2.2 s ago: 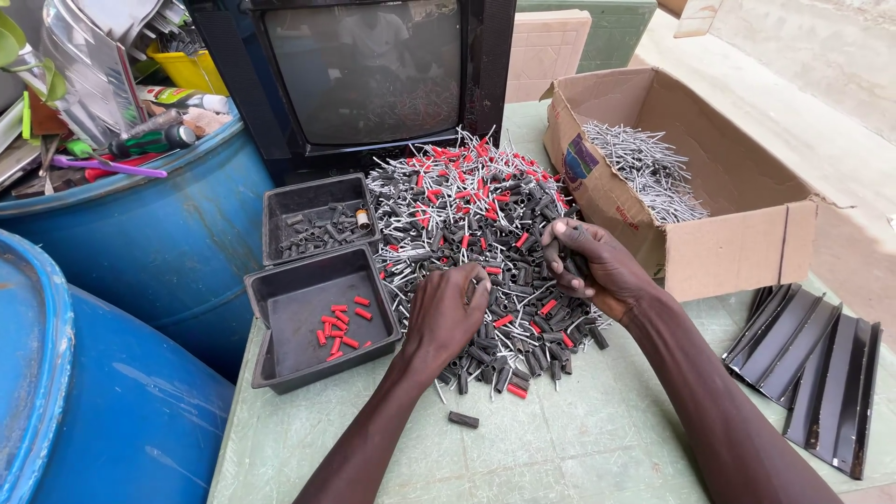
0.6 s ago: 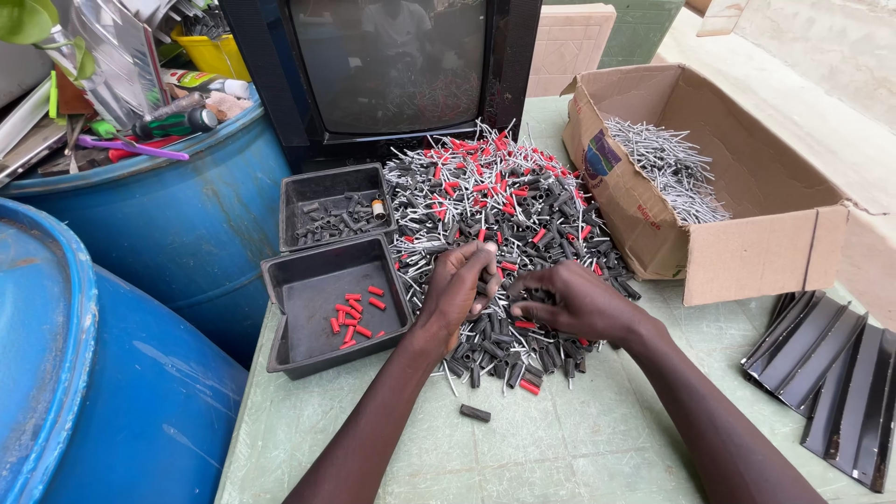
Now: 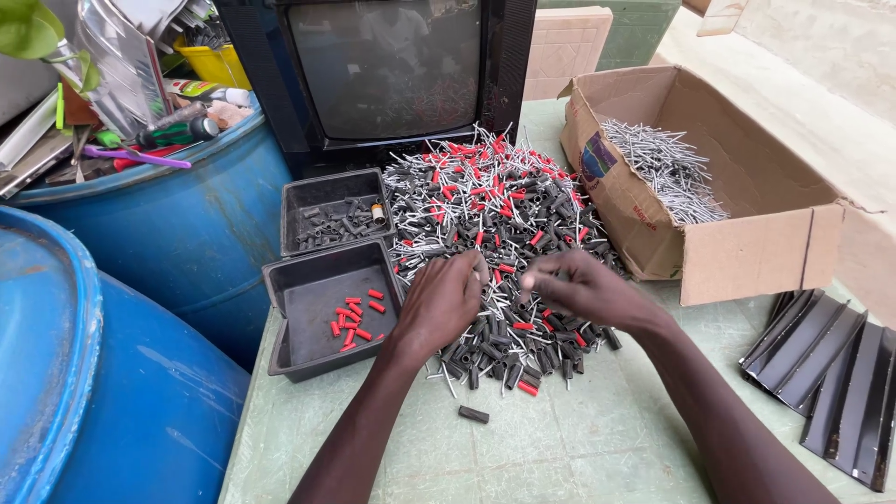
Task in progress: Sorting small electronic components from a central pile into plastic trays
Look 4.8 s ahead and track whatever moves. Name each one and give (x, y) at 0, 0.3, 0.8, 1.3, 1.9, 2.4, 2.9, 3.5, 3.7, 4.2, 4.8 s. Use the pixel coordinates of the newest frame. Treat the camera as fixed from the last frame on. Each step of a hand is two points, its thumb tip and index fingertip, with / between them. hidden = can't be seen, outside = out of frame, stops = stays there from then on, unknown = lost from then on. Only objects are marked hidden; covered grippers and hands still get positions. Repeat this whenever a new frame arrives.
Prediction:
handful of black tube components: hidden hidden (560, 261) (569, 259) (580, 258) (588, 252) (574, 252) (557, 254) (546, 260) (387, 196) hidden
handful of black tube components: (479, 286) (478, 288) (475, 291) (468, 285) hidden hidden (475, 290) (481, 294) (489, 298) (364, 204) hidden
left hand: (476, 279)/(484, 289) (473, 315)/(467, 321) (489, 261)/(490, 274) (473, 238)/(475, 278) (516, 343)/(498, 320) (508, 313)/(504, 303) (478, 251)/(496, 275) (477, 254)/(492, 278) (474, 252)/(502, 275) (349, 169)/(363, 180) (322, 159)/(327, 163)
right hand: (523, 277)/(534, 308) (499, 330)/(497, 318) (532, 264)/(526, 264) (529, 312)/(516, 287) (567, 224)/(554, 229) (579, 213)/(564, 230) (526, 283)/(519, 268) (528, 259)/(526, 252) (515, 261)/(514, 257) (370, 171)/(374, 182) (332, 165)/(333, 173)

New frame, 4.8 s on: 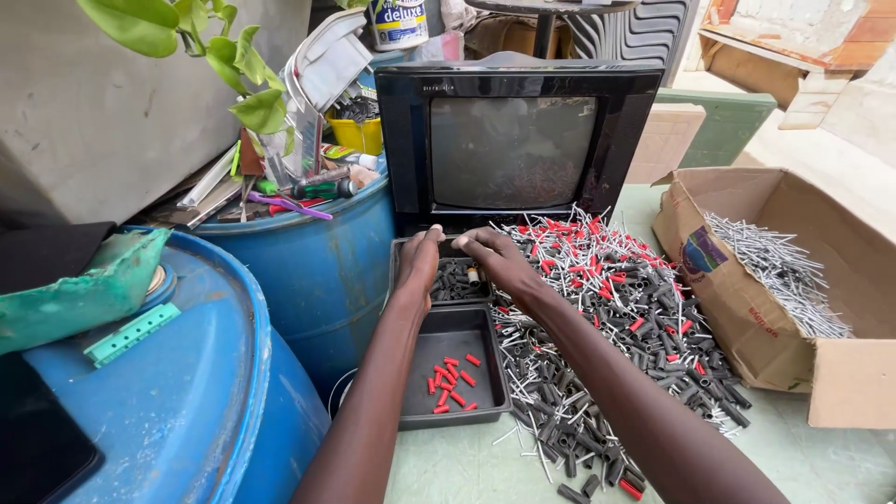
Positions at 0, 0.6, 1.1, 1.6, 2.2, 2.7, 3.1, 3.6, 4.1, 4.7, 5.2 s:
left hand: (444, 228)/(441, 231) (633, 405)/(653, 404) (624, 409)/(633, 411) (612, 403)/(623, 387) (629, 413)/(632, 405) (629, 391)/(634, 395) (623, 365)/(632, 395) (618, 382)/(627, 387) (605, 378)/(613, 359) (593, 364)/(599, 350) (582, 364)/(594, 348)
right hand: (458, 237)/(453, 243) (669, 363)/(653, 360) (629, 451)/(645, 458) (674, 335)/(671, 345) (661, 411)/(667, 409) (733, 329)/(704, 351) (710, 443)/(703, 432) (692, 422)/(698, 426) (714, 407)/(715, 412) outside outside

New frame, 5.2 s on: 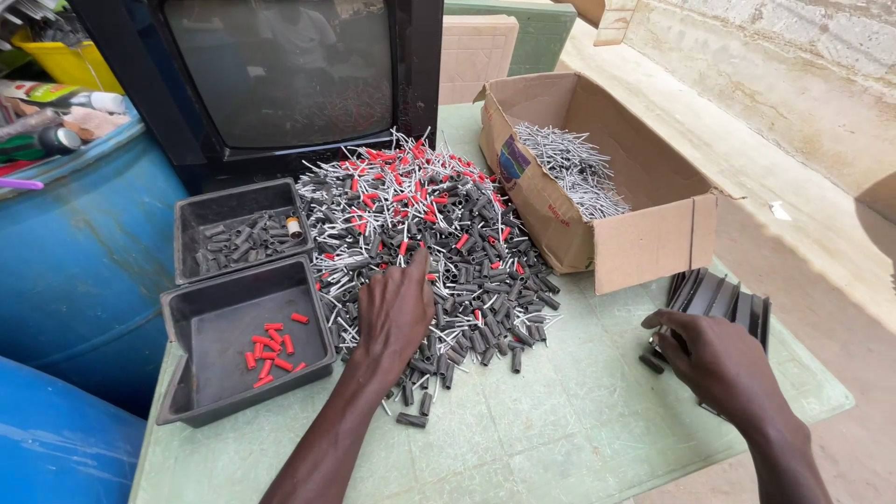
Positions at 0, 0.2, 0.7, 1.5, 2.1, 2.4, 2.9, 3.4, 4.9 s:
stack of black metal strips: (720, 305) (716, 310) (708, 318) (707, 336) stops
left hand: (411, 284)/(420, 265) (420, 283)/(417, 261) (423, 275)/(420, 277) (427, 275)/(423, 289) (388, 259)/(399, 278) (399, 260)/(421, 268) (405, 257)/(438, 259) (424, 260)/(448, 269) outside
right hand: (659, 336)/(648, 330) (657, 365)/(645, 349) (673, 379)/(637, 349) (285, 210)/(273, 179) (495, 344)/(477, 310) (492, 312)/(476, 286) (483, 320)/(476, 302) (485, 314)/(489, 303) (500, 273)/(505, 275)

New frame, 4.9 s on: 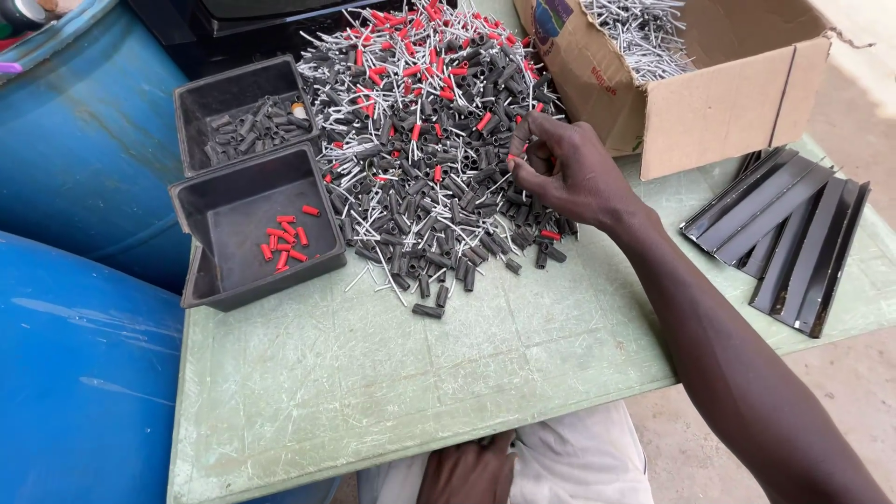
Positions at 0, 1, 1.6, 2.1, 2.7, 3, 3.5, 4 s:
few red tube components: (515, 157) (504, 161) (532, 137) (439, 185) (408, 152) (411, 155) (417, 161) (245, 170)
red tube component: hidden hidden (273, 158) (386, 160) hidden hidden hidden hidden
left hand: (504, 461)/(508, 424) (455, 384)/(454, 375) (197, 73)/(288, 82) (380, 139)/(390, 106) (405, 130)/(423, 84) (408, 139)/(428, 92) (384, 118)/(400, 85) (369, 138)/(368, 131)
right hand: (514, 163)/(519, 164) (501, 171)/(499, 164) (538, 111)/(518, 123) (413, 151)/(400, 167) (410, 157)/(407, 177) (399, 155)/(406, 181) (397, 163)/(401, 171) (186, 146)/(190, 161)

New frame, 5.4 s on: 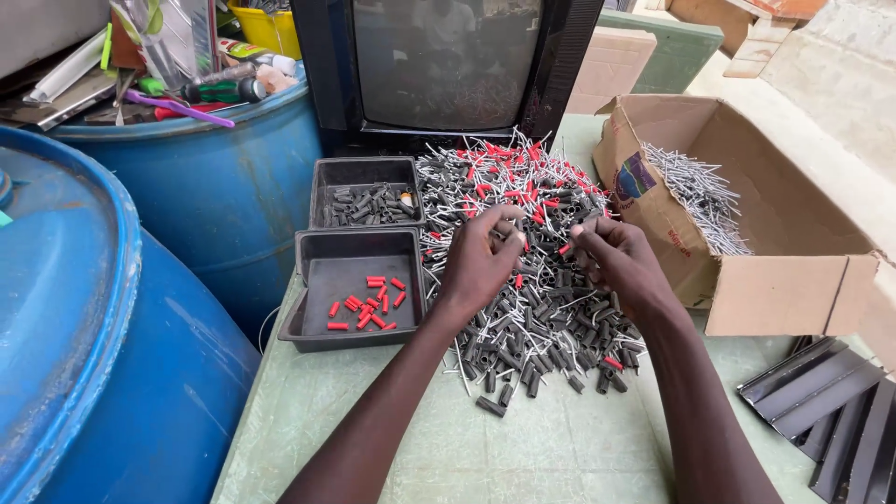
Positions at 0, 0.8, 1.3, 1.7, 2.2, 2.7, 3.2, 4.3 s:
handful of black tube components: (588, 245) (573, 275) (619, 248) (599, 259) (594, 262) (589, 258) (616, 250) (588, 262)
small bunch of black tube components: (501, 232) (497, 261) (480, 240) (484, 244) (490, 249) (496, 255) hidden (506, 250)
left hand: (515, 240)/(524, 217) (505, 271)/(504, 272) (478, 218)/(491, 221) (509, 287)/(502, 287) (499, 290)/(493, 294) (501, 230)/(507, 245) (525, 281)/(526, 272) (520, 243)/(517, 276)
right hand: (572, 232)/(573, 239) (554, 298)/(550, 289) (608, 220)/(600, 224) (569, 270)/(564, 264) (569, 274)/(572, 271) (560, 271)/(565, 270) (613, 213)/(597, 223) (563, 263)/(563, 265)

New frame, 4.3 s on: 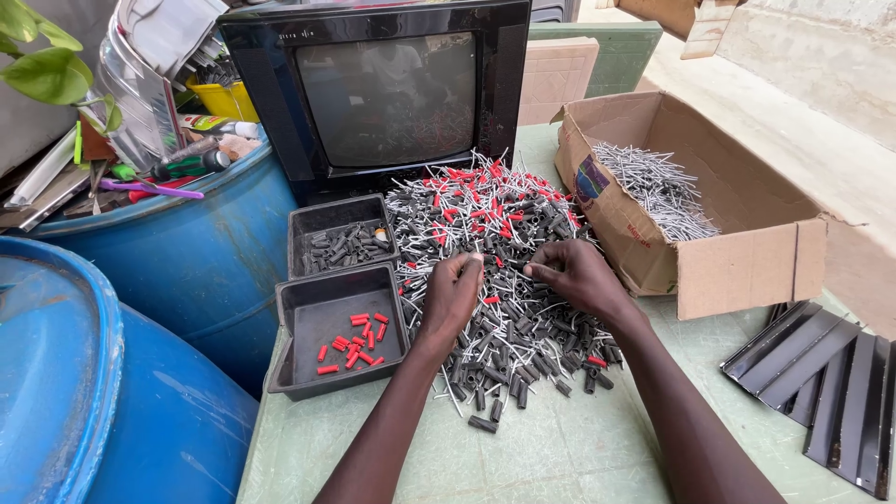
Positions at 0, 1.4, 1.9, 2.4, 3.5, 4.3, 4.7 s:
handful of black tube components: (552, 266) hidden (560, 261) hidden (559, 257) (497, 313) (489, 308)
left hand: (480, 260)/(481, 292) (485, 290)/(483, 286) (491, 299)/(487, 282) (494, 300)/(491, 292) (487, 267)/(497, 269) (489, 267)/(508, 268) (447, 249)/(474, 240)
right hand: (528, 271)/(529, 273) (505, 289)/(493, 273) (560, 217)/(541, 235) (519, 276)/(514, 262) (551, 234)/(542, 235) (488, 266)/(481, 290) (491, 266)/(468, 286)

